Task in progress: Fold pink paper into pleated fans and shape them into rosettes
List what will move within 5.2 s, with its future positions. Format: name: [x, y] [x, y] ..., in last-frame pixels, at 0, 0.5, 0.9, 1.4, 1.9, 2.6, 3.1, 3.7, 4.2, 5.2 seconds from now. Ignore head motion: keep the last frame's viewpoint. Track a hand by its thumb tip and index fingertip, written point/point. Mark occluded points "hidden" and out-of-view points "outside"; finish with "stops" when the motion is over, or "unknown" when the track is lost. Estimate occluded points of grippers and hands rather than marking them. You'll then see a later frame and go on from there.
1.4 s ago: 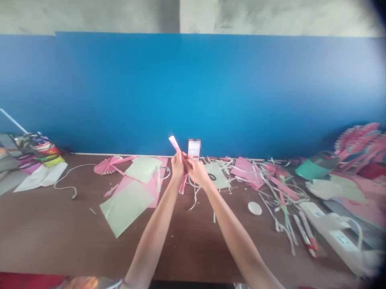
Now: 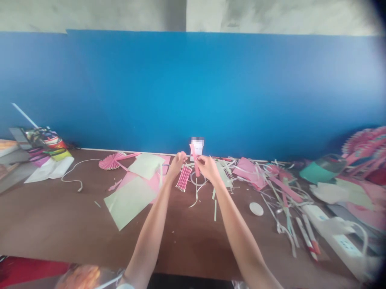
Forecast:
pleated pink paper: [183, 178] [183, 170] [183, 165] [188, 157] [189, 155] [189, 156] [187, 156] [190, 156] stops

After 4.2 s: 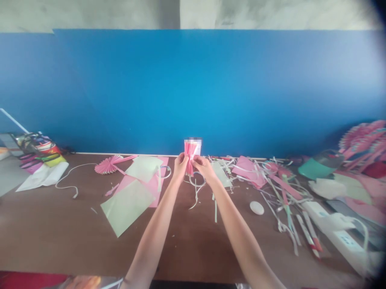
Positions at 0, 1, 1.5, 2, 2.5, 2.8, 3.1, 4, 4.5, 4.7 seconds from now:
pleated pink paper: [191, 159] [191, 159] [192, 159] [190, 160] [185, 159] [182, 159] [180, 161] [181, 157] [183, 152] [188, 156]
pleated pink paper: [188, 158] [188, 158] [190, 158] [188, 160] [183, 160] [181, 160] [179, 162] [180, 158] [181, 154] [184, 157]
left hand: [188, 155]/[191, 155] [186, 155]/[191, 155] [190, 156]/[194, 156] [189, 155]/[195, 154] [182, 152]/[187, 153] [177, 150]/[181, 153] [172, 149]/[176, 150] [166, 148]/[171, 147] [185, 150]/[186, 150] [189, 156]/[190, 153]

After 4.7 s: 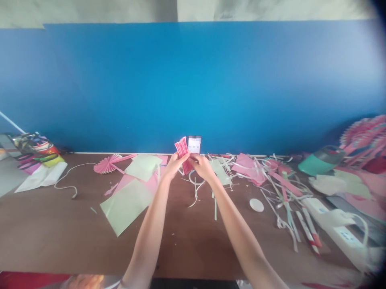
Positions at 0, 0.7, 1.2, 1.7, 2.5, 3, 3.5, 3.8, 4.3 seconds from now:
pleated pink paper: [186, 154] [190, 152] [189, 152] [190, 152] [191, 152] [191, 152] [192, 152] stops
pleated pink paper: [183, 156] [181, 154] [178, 154] [179, 155] [178, 156] [175, 157] [176, 158] [174, 157] [172, 156]
right hand: [189, 159]/[185, 159] [193, 155]/[194, 158] [196, 154]/[198, 157] [197, 154]/[198, 157] [199, 153]/[200, 156] [202, 152]/[202, 155] [204, 152]/[203, 155] [206, 151]/[205, 155] [209, 151]/[209, 155]

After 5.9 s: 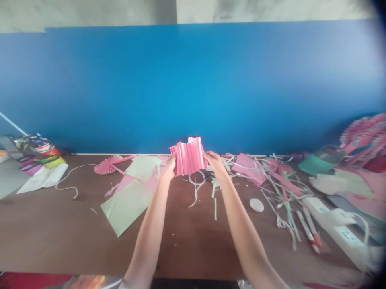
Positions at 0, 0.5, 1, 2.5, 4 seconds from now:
pleated pink paper: [177, 160] [178, 160] [181, 160] [185, 162] [187, 162]
left hand: [177, 151]/[180, 153] [181, 154]/[180, 155] [185, 156]/[185, 155] [191, 157]/[192, 155] [195, 162]/[195, 159]
right hand: [204, 154]/[204, 158] [204, 153]/[202, 154] [200, 158]/[201, 154] [193, 159]/[192, 154] [196, 164]/[193, 158]

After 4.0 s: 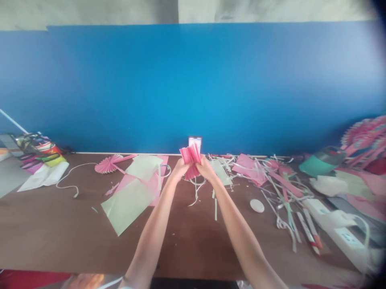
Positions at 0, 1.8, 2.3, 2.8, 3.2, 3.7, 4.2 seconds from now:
pleated pink paper: [195, 160] [196, 154] [199, 154] [200, 151] [198, 149] [196, 149] [194, 149]
pleated pink paper: [187, 162] [184, 162] [183, 158] [182, 153] [181, 149] [183, 149] [184, 148]
left hand: [196, 162]/[195, 159] [186, 153]/[192, 157] unknown
right hand: [197, 164]/[194, 158] [194, 155]/[191, 155] [197, 156]/[194, 154] [197, 155]/[195, 148] [194, 158]/[191, 152] stops

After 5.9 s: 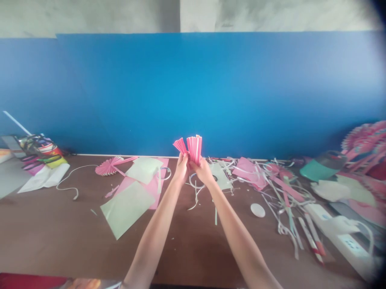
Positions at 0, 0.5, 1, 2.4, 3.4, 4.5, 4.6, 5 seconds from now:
pleated pink paper: [195, 152] [195, 152] [195, 152] [187, 152] [177, 159] stops
pleated pink paper: [183, 151] [186, 151] [187, 152] [184, 152] [175, 160] stops
left hand: [188, 153]/[190, 153] [188, 153]/[191, 150] [189, 154]/[194, 154] [191, 155]/[195, 154] [178, 149]/[176, 146] [169, 146]/[174, 143] [168, 146]/[174, 145] [165, 147]/[172, 150]
right hand: [192, 162]/[189, 155] [192, 162]/[189, 157] [192, 162]/[189, 158] [189, 167]/[185, 158] [184, 166]/[181, 170] [183, 168]/[183, 170] [182, 169]/[181, 171] [182, 170]/[184, 177]

